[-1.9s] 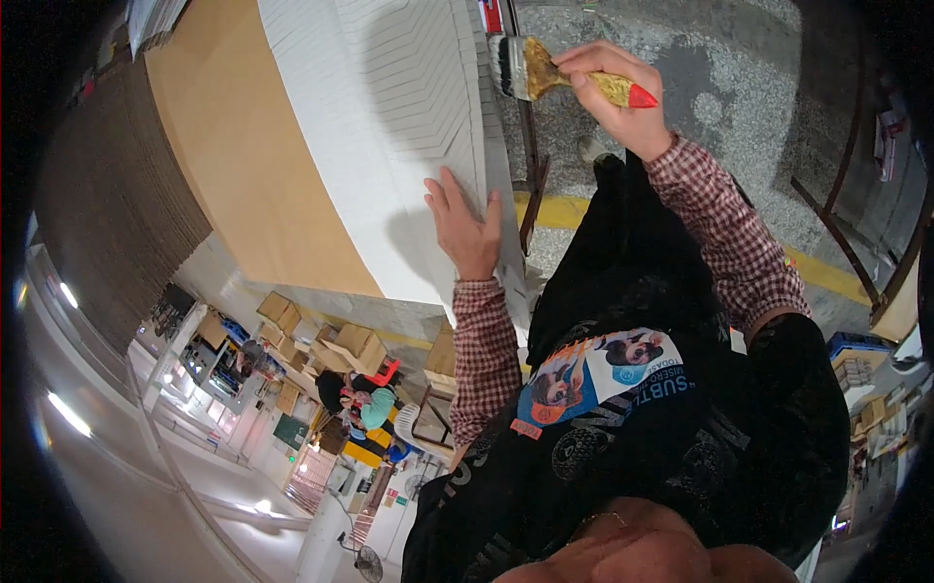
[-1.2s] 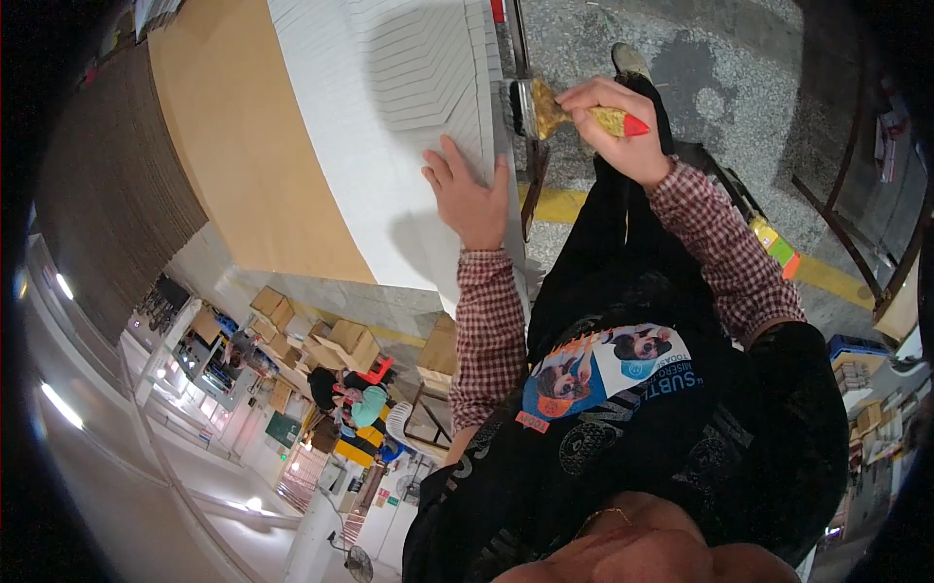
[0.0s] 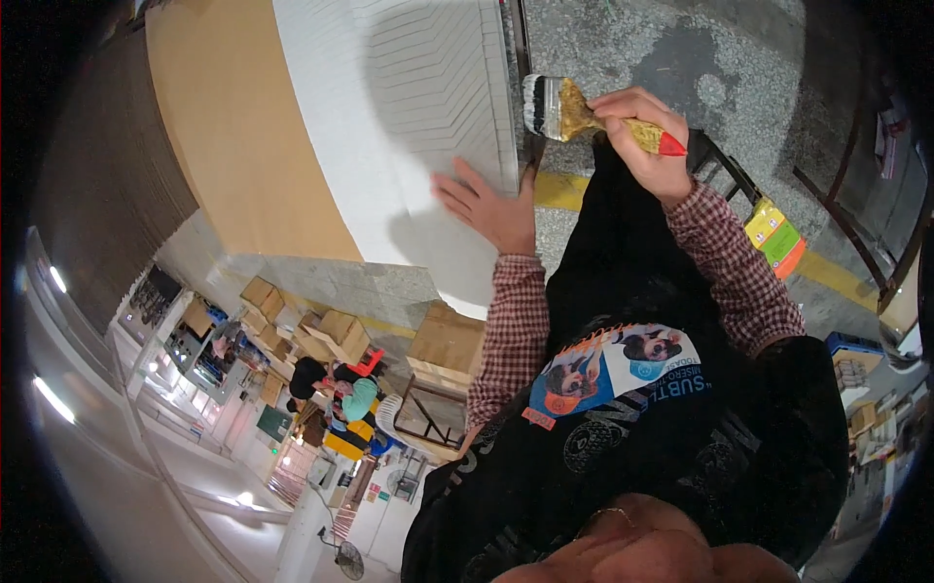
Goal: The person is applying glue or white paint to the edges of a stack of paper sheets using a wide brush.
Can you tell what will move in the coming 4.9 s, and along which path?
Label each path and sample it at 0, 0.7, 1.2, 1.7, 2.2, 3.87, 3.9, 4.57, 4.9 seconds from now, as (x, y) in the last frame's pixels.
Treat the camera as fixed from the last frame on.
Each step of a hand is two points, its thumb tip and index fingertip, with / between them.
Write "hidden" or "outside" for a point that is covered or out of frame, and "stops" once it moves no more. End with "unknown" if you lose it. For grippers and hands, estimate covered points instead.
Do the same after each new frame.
wide paint brush with yellow and red handle: (591, 117) (593, 135) (594, 116) (584, 127) (595, 152) (584, 208) (583, 207) (590, 243) (577, 233)
stack of long white paper sheets: (482, 233) (482, 245) (478, 245) (478, 249) (482, 263) (487, 273) stops
left hand: (524, 173)/(457, 159) (503, 207)/(458, 180) (499, 200)/(454, 175) (517, 197)/(462, 175) (512, 231)/(464, 204) (511, 254)/(476, 225) (512, 253)/(477, 225) (523, 264)/(477, 241) (515, 272)/(482, 242)
right hand: (607, 119)/(603, 113) (596, 133)/(594, 127) (603, 111)/(595, 109) (598, 118)/(593, 118) (605, 152)/(601, 148) (586, 213)/(586, 206) (584, 211)/(585, 204) (597, 244)/(596, 238) (584, 234)/(582, 228)

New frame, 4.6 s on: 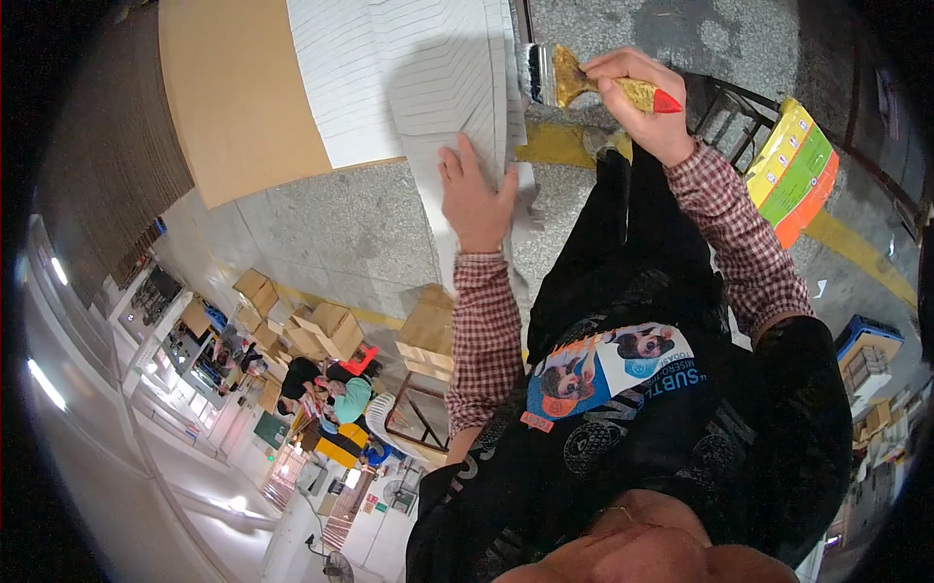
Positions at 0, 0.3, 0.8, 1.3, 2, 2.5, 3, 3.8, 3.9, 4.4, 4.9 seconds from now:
wide paint brush with yellow and red handle: (591, 83) (573, 81) (588, 109) (571, 72) (599, 122) (586, 130) (577, 138) (583, 134) (581, 137) (590, 152) (752, 13)
stack of long white paper sheets: (464, 182) (459, 182) (459, 183) (458, 175) (464, 188) (462, 189) (457, 187) (452, 155) (454, 157) (454, 145) hidden
left hand: (512, 167)/(453, 136) (501, 170)/(459, 137) (506, 165)/(459, 133) (508, 163)/(460, 134) (515, 170)/(462, 137) (508, 172)/(462, 137) (514, 170)/(464, 133) (523, 172)/(467, 137) (523, 171)/(466, 135) (521, 172)/(468, 135) (539, 172)/(462, 153)
right hand: (599, 81)/(597, 77) (582, 79)/(578, 75) (595, 104)/(594, 100) (586, 64)/(579, 60) (610, 124)/(607, 119) (594, 134)/(591, 127) (594, 143)/(589, 137) (597, 133)/(593, 133) (593, 132)/(589, 132) (600, 141)/(596, 142) (795, 5)/outside

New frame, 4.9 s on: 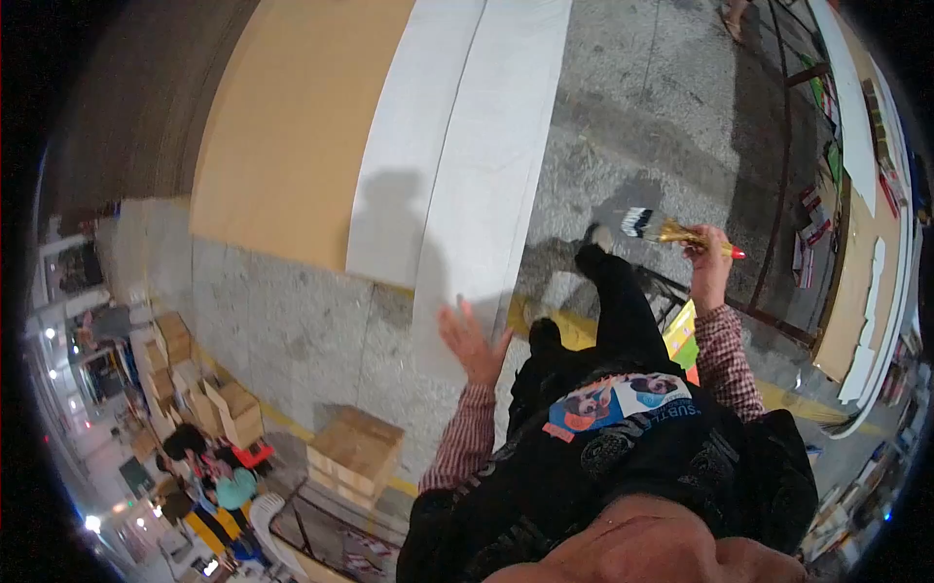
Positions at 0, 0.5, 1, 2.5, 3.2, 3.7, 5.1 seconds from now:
wide paint brush with yellow and red handle: (680, 235) (705, 59) outside outside outside hidden outside
stack of long white paper sheets: (489, 182) (489, 182) (489, 182) (489, 182) (489, 182) (489, 182) outside
left hand: (509, 328)/(462, 300) (587, 77)/(545, 39) outside outside outside outside outside
right hand: (709, 227)/(700, 221) (730, 62)/(720, 59) outside outside unknown

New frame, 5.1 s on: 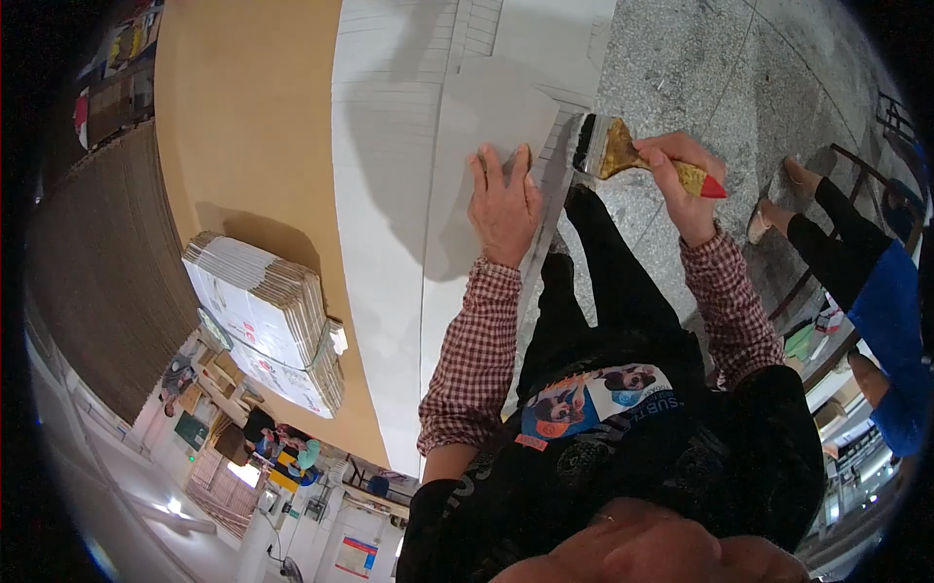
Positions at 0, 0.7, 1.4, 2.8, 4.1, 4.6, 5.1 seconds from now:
wide paint brush with yellow and red handle: (638, 156) (644, 160) (649, 129) (627, 218) (611, 282) (598, 286) (593, 305)
stack of long white paper sheets: (474, 262) (477, 260) (477, 268) (470, 303) (466, 344) (463, 356) (462, 364)
left hand: (525, 176)/(522, 146) (527, 179)/(521, 148) (526, 180)/(523, 148) (522, 214)/(510, 183) (526, 274)/(491, 249) (503, 276)/(493, 251) (511, 304)/(486, 281)
right hand: (643, 155)/(640, 155) (655, 145)/(650, 145) (663, 127)/(657, 126) (635, 221)/(633, 220) (619, 282)/(618, 279) (602, 291)/(603, 290) (599, 309)/(597, 307)

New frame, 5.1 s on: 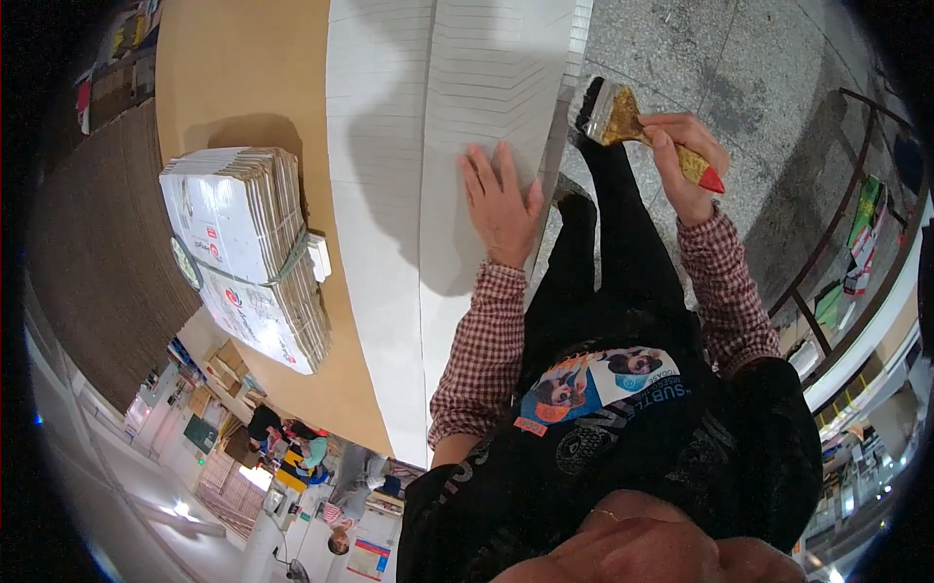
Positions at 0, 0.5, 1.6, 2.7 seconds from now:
wide paint brush with yellow and red handle: (645, 128) (622, 147) (614, 218) (609, 250)
stack of long white paper sheets: (473, 262) (471, 278) (469, 316) (465, 342)
left hand: (535, 178)/(501, 145) (523, 171)/(505, 140) (527, 225)/(494, 201) (514, 265)/(483, 241)
right hand: (654, 131)/(651, 132) (631, 152)/(632, 152) (622, 218)/(622, 218) (611, 251)/(612, 251)

